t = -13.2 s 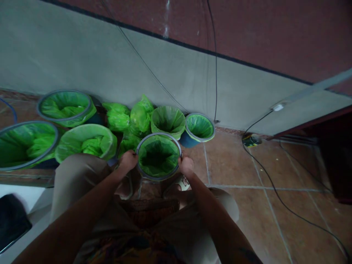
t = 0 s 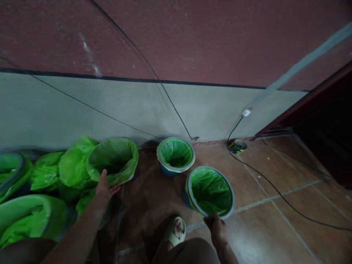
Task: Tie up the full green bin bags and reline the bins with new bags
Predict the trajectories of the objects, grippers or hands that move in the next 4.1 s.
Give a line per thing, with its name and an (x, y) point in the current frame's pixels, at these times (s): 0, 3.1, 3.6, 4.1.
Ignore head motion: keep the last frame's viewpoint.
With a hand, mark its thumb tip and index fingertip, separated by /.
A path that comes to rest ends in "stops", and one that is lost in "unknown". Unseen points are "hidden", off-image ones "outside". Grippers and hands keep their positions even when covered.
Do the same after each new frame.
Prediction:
grey plastic bin rim ring: (211, 192) (196, 163) stops
blue bin with green liner: (208, 193) (194, 166) stops
dark rimless bin with green liner: (113, 163) (125, 173) stops
grey-blue round bin: (30, 224) (30, 224) (38, 226) (46, 229)
full green drawstring bin bag: (26, 222) (26, 222) (35, 224) (44, 225)
left hand: (110, 173)/(113, 177) (91, 228)/(84, 235) unknown

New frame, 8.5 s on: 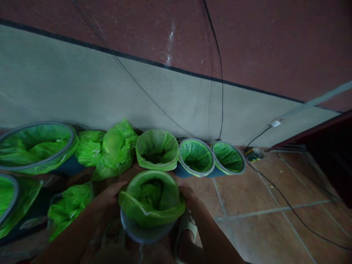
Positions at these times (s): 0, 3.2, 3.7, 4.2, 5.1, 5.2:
full green drawstring bin bag: hidden (156, 201) (154, 193) (152, 195) (152, 223) (152, 225)

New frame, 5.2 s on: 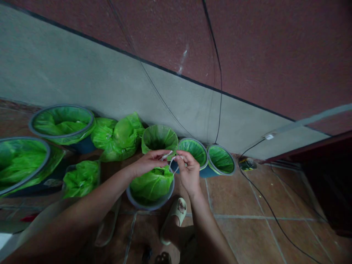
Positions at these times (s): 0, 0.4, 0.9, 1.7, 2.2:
left hand: (169, 165)/(173, 154) (175, 167)/(170, 174) (170, 160)/(167, 167) (169, 169)/(169, 170) (166, 164)/(167, 168)
right hand: (178, 157)/(176, 153) (178, 151)/(174, 148) (168, 164)/(166, 166) (171, 170)/(167, 166) (164, 166)/(161, 166)

